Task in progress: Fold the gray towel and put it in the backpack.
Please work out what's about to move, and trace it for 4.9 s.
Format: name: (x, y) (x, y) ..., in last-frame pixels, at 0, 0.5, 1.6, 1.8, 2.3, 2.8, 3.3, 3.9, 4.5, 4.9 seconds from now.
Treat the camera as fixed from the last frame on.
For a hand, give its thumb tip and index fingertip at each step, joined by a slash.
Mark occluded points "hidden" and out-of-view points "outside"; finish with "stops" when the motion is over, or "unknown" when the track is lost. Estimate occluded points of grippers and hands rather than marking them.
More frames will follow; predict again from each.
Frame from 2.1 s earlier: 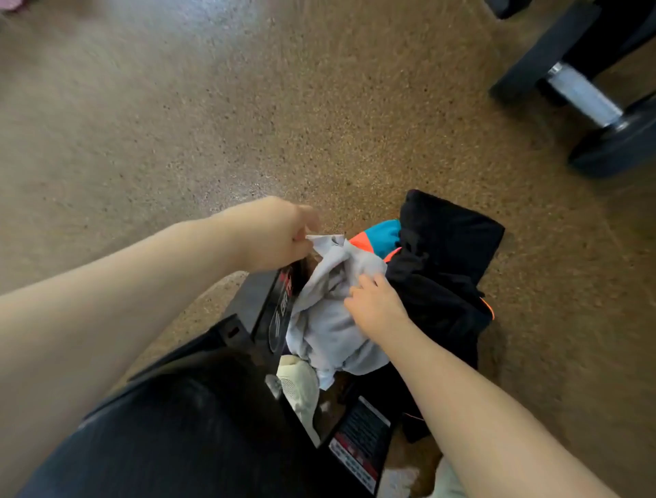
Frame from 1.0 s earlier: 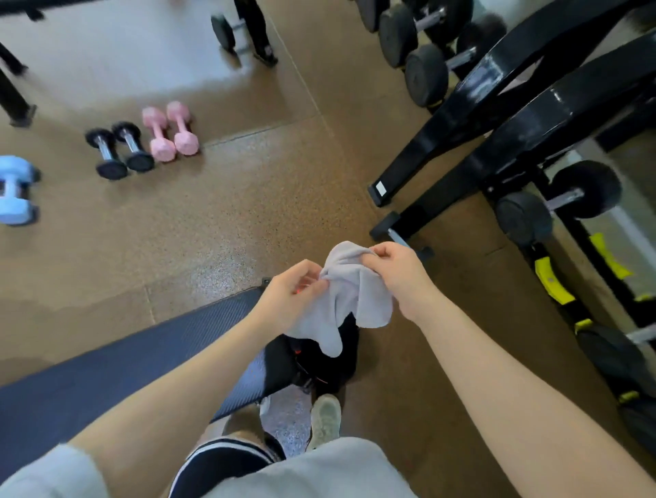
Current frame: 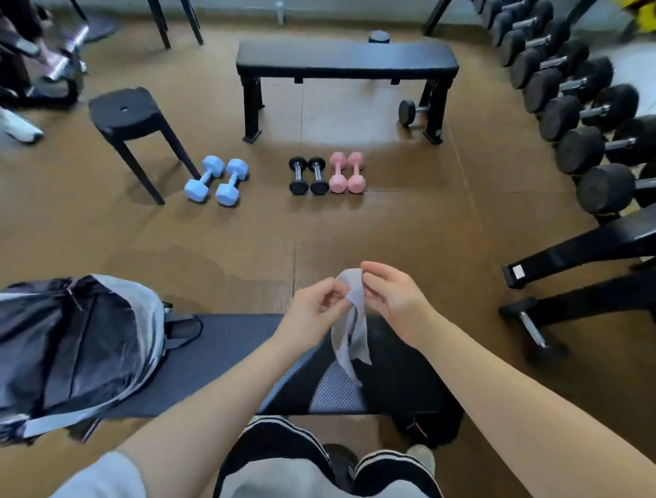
gray towel: (351, 320) (237, 315) (307, 370) (313, 361) (300, 354) (306, 356) (288, 349) (267, 359) (251, 360) (205, 351)
left hand: (348, 300)/(350, 302) (250, 269)/(247, 277) (283, 331)/(271, 329) (282, 309)/(273, 306) (326, 377)/(326, 331) (322, 347)/(326, 318) (218, 381)/(209, 378) (225, 372)/(218, 378) (192, 386)/(183, 390) (136, 368)/(131, 373)
right hand: (360, 276)/(359, 265) (256, 277)/(259, 273) (353, 334)/(347, 334) (351, 306)/(346, 306) (351, 335)/(354, 329) (334, 311)/(333, 307) (227, 340)/(226, 336) (226, 324)/(231, 324) (209, 316)/(209, 318) (180, 288)/(184, 293)

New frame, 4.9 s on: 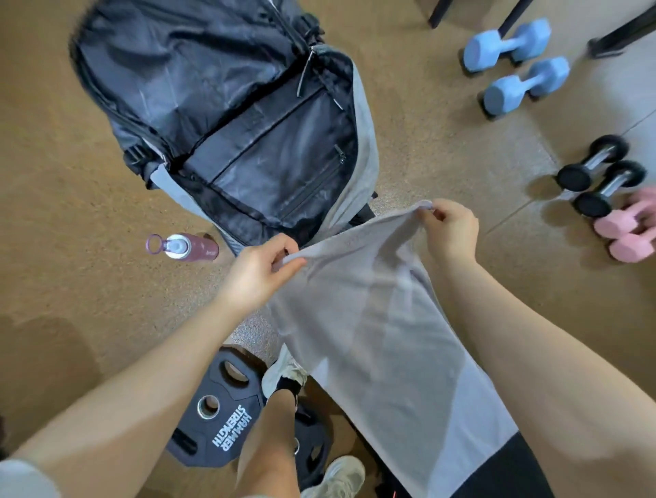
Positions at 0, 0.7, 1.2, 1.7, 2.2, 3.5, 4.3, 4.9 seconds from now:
gray towel: (384, 339) (429, 376) (426, 382) (412, 371) (418, 376) (443, 419) outside (465, 441)
left hand: (302, 260)/(293, 261) (436, 393)/(437, 396) (433, 429)/(431, 412) (367, 408)/(370, 388) (327, 406)/(341, 400) (358, 403)/(344, 397) (631, 349)/(652, 361) (383, 405)/(384, 411)
right hand: (423, 210)/(422, 224) (506, 352)/(506, 346) (498, 417)/(489, 403) (439, 451)/(447, 444) (443, 459)/(441, 459) outside outside outside

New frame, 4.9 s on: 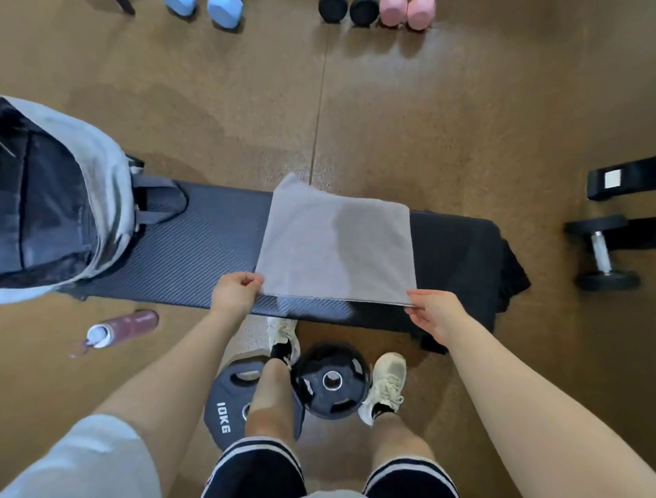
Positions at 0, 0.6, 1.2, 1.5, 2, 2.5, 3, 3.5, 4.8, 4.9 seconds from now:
gray towel: (338, 246) (344, 276) (338, 266) (338, 269) (343, 270) (339, 270) (319, 263) (313, 269) (332, 267) (327, 266)
left hand: (259, 281)/(264, 283) (270, 278)/(270, 285) (280, 239)/(271, 227) (325, 285)/(321, 255) (340, 296)/(328, 257) (367, 301)/(372, 259) (333, 261)/(340, 251) (283, 268)/(265, 255) (331, 316)/(319, 283) (335, 314)/(310, 279)
right hand: (409, 300)/(404, 297) (419, 285)/(413, 284) (405, 243)/(411, 232) (325, 274)/(330, 247) (395, 282)/(405, 259) (396, 282)/(398, 271) (330, 280)/(336, 249) (330, 293)/(325, 246) (347, 282)/(332, 263) (339, 276)/(332, 268)

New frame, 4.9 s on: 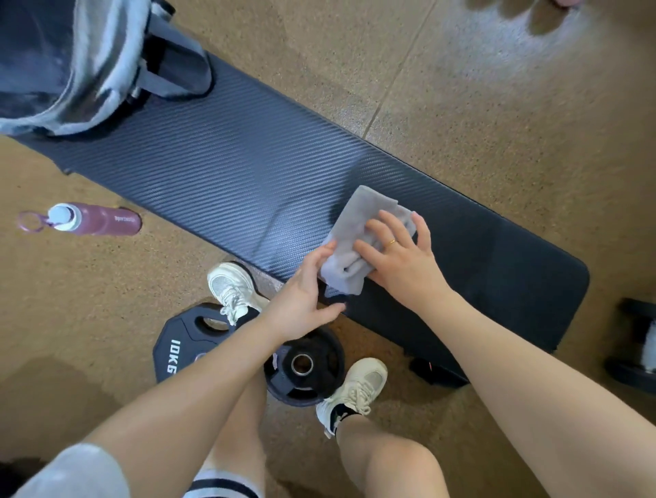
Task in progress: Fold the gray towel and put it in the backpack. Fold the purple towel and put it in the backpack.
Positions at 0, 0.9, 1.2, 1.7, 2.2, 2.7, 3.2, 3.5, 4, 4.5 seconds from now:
gray towel: (361, 238) outside outside outside outside outside outside outside outside hidden
black and gray backpack: (74, 64) (74, 64) (80, 74) (116, 110) (79, 74) (62, 58) (40, 38) (26, 32) outside outside
left hand: (346, 303)/(332, 247) outside outside outside outside outside outside outside outside (115, 380)/(236, 359)
right hand: (370, 257)/(364, 244) outside outside outside outside outside outside outside outside outside

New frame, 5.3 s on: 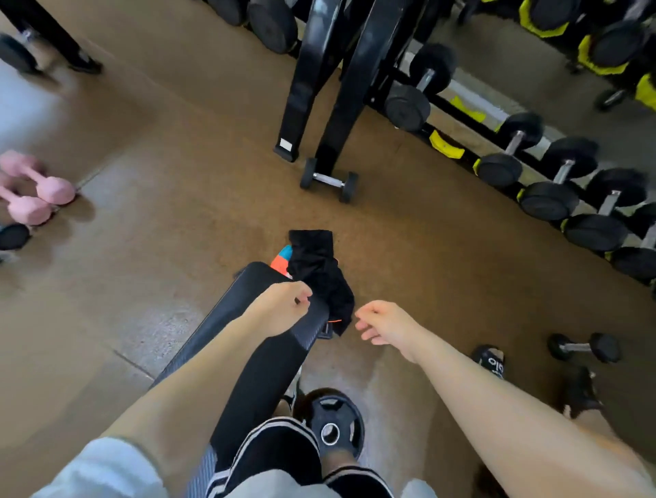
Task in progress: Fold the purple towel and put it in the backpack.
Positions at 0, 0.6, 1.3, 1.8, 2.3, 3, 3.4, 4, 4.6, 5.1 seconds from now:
purple towel: hidden hidden (279, 290) (279, 290) (320, 222) (408, 155) (419, 201) (442, 347) outside (254, 493)
left hand: (303, 297)/(309, 290) (333, 222)/(331, 223) (311, 266)/(309, 267) (291, 286)/(285, 286) (320, 225)/(318, 231) (400, 190)/(387, 188) (428, 207)/(424, 205) (410, 340)/(405, 329) outside outside
right hand: (359, 310)/(355, 317) (383, 212)/(382, 218) (332, 241)/(333, 246) (308, 256)/(308, 261) (334, 222)/(322, 219) (378, 132)/(380, 133) (365, 155)/(364, 164) (408, 332)/(390, 331) (328, 489)/(326, 476) (183, 465)/(173, 478)

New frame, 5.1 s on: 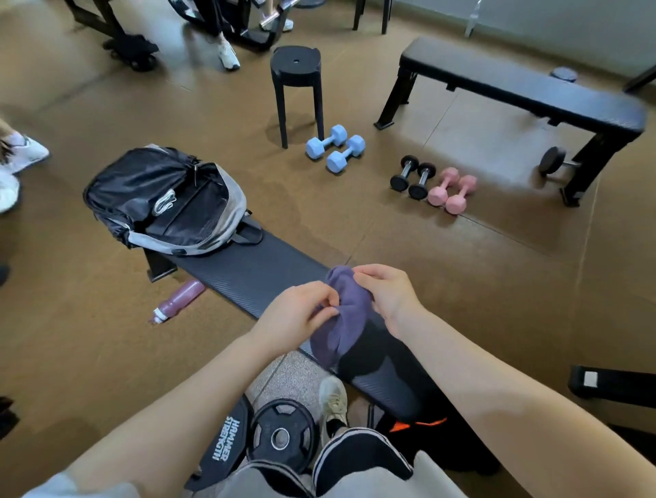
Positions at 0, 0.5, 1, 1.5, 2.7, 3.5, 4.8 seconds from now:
purple towel: (343, 313) (334, 274) (308, 231) (270, 273) (340, 303) (339, 303) (271, 263)
left hand: (340, 307)/(334, 306) (340, 231)/(337, 234) (294, 228)/(290, 223) (271, 234)/(267, 231) (365, 345)/(371, 349) (265, 326)/(278, 309) (239, 260)/(236, 264)
right hand: (354, 277)/(349, 273) (346, 251)/(345, 245) (353, 239)/(351, 240) (332, 268)/(329, 268) (412, 339)/(406, 337) (306, 300)/(317, 296) (291, 229)/(287, 228)

